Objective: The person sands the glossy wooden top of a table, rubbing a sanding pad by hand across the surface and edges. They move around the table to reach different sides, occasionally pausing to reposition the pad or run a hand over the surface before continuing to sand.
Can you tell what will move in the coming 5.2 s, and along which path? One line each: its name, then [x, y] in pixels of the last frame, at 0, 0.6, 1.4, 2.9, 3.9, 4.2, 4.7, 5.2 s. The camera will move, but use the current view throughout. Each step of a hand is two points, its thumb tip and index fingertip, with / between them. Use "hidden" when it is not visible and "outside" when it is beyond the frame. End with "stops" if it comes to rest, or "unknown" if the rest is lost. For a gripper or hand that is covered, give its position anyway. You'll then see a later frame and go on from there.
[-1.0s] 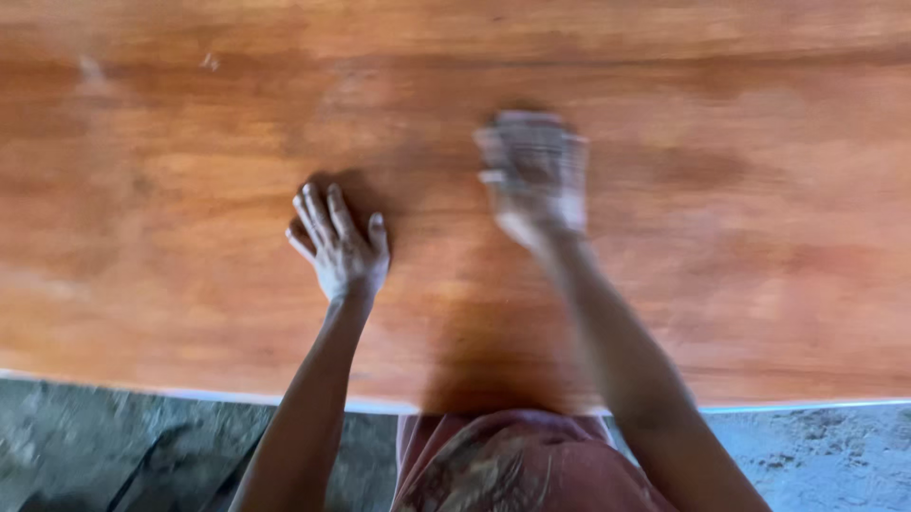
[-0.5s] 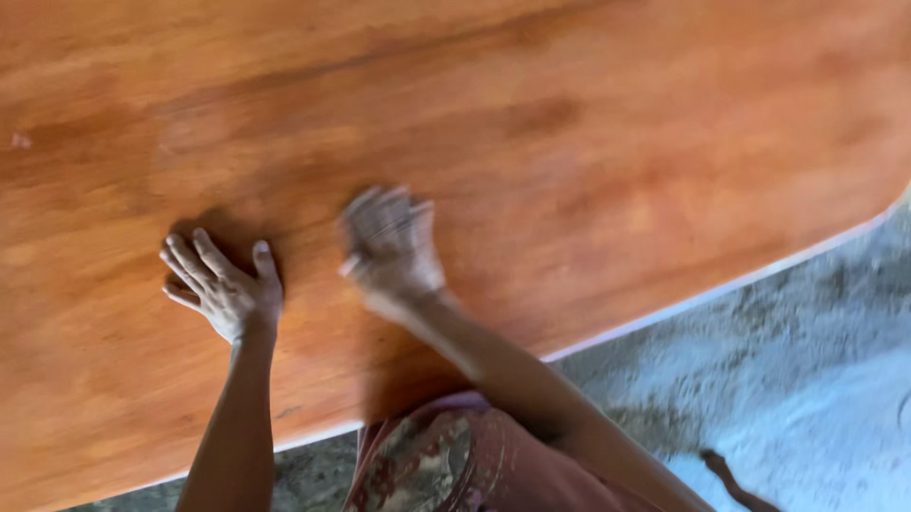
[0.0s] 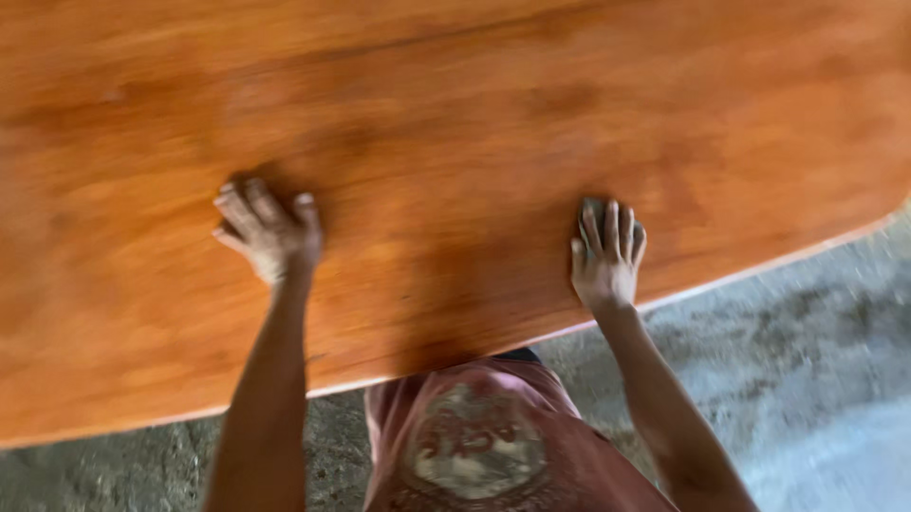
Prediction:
grey sanding pad: [606, 226] [436, 352] [358, 351] [267, 361] [175, 248] outside [208, 214] outside
left hand: [302, 192]/[245, 175] [308, 355]/[286, 315] [273, 467]/[249, 462] [200, 378]/[236, 337] [201, 260]/[184, 219] outside [215, 228]/[219, 194] outside
right hand: [567, 243]/[577, 211] [436, 357]/[429, 342] [358, 352]/[365, 334] [276, 319]/[274, 311] [249, 181]/[279, 143] [265, 188]/[295, 152] [262, 191]/[290, 153] [263, 197]/[293, 158]

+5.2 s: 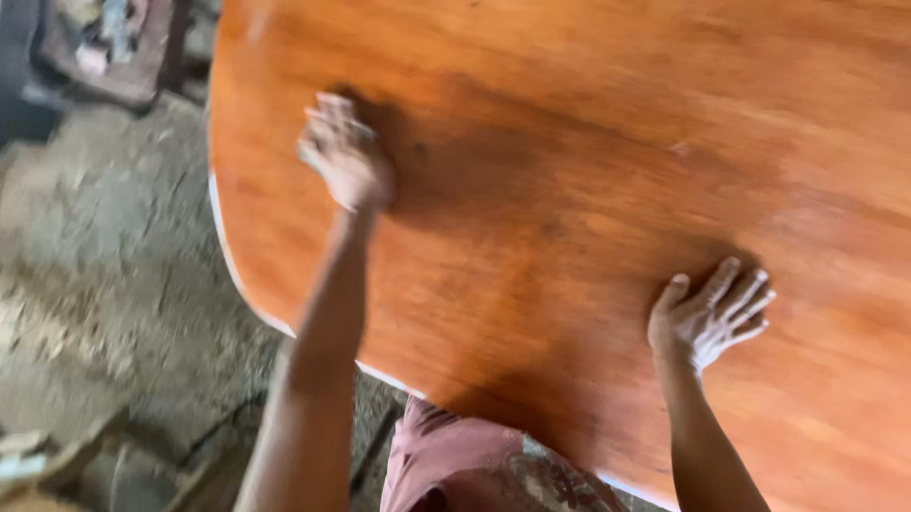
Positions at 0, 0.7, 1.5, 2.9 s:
grey sanding pad: [335, 138] [346, 110] [500, 123] [218, 167]
left hand: [381, 132]/[366, 97] [391, 108]/[372, 67] [535, 139]/[544, 103] [270, 168]/[251, 145]
right hand: [681, 277]/[740, 262] [689, 281]/[738, 263] [693, 288]/[742, 268] [709, 281]/[756, 263]

